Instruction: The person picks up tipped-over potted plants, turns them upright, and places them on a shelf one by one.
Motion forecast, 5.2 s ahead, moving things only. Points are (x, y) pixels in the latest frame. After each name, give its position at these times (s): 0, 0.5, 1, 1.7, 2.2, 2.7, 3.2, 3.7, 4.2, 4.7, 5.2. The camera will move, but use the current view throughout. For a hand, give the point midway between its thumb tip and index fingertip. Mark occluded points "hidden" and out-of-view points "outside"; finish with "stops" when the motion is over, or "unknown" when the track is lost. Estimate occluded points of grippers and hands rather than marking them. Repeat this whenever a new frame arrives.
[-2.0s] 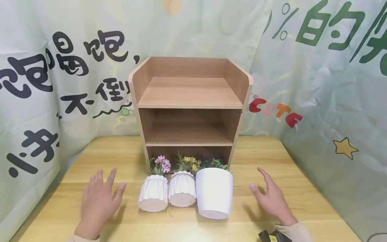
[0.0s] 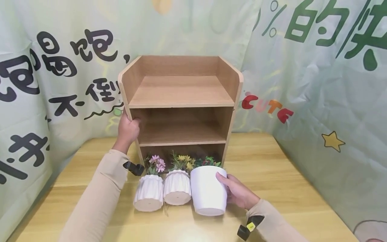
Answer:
large white pot with red flowers: (209, 186) (211, 186) (213, 185) (212, 184) (213, 184) (214, 184) (215, 186) (216, 185) (218, 176) (219, 170) (219, 164)
right hand: (222, 177) (225, 177) (227, 174) (227, 173) (228, 172) (229, 173) (230, 172) (232, 170) (235, 163) (236, 158) (238, 152)

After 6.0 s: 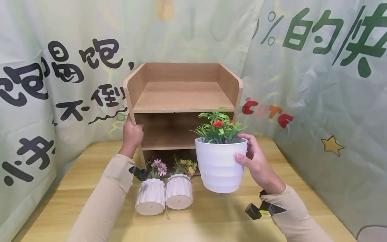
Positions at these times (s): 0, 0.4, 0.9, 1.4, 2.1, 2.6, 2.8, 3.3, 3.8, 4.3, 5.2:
large white pot with red flowers: (221, 157) (221, 150) (221, 143) (222, 136) (222, 126) (222, 120) (223, 117) (225, 108) (226, 99) (226, 92) (228, 82)
right hand: (240, 144) (240, 139) (241, 132) (241, 128) (241, 120) (243, 114) (243, 112) (245, 103) (246, 96) (245, 90) (246, 80)

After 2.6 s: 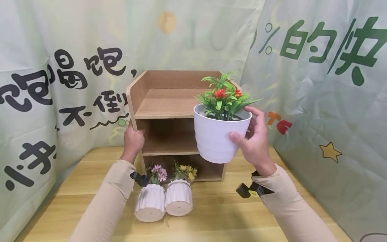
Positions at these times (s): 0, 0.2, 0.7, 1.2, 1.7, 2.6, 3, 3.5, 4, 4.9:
large white pot with red flowers: (222, 124) (222, 122) (224, 113) (225, 105) (226, 98) (227, 88) (227, 87) (224, 86) (221, 86) (219, 85)
right hand: (241, 119) (242, 117) (243, 108) (244, 102) (243, 96) (244, 87) (243, 86) (239, 85) (235, 86) (229, 86)

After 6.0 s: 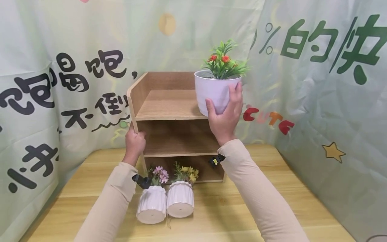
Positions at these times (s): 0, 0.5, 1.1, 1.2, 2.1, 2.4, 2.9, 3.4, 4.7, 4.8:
large white pot with red flowers: (218, 83) (216, 81) (215, 79) (215, 79) (212, 77) stops
right hand: (223, 92) (217, 96) (213, 100) (213, 100) (211, 102) (211, 106) (212, 112) (211, 123) (200, 155) (200, 157)

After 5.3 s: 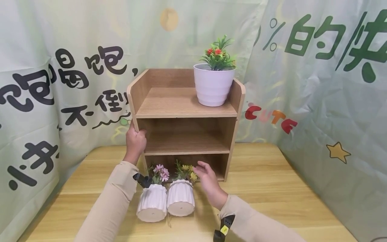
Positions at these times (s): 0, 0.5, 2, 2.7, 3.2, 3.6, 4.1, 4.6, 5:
right hand: (199, 166) (196, 177) (186, 195) (184, 193) (185, 194) (189, 194) stops

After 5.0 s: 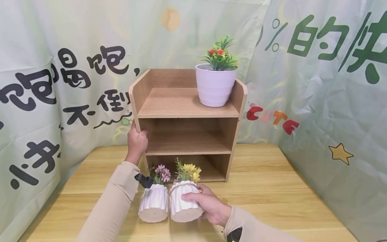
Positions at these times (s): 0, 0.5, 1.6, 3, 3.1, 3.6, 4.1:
small ribbed white pot with yellow flowers: (186, 194) (184, 192) (183, 188) (183, 172) (183, 171) (184, 167) (184, 161)
right hand: (190, 194) (189, 191) (188, 186) (188, 173) (188, 172) (190, 169) (190, 163)

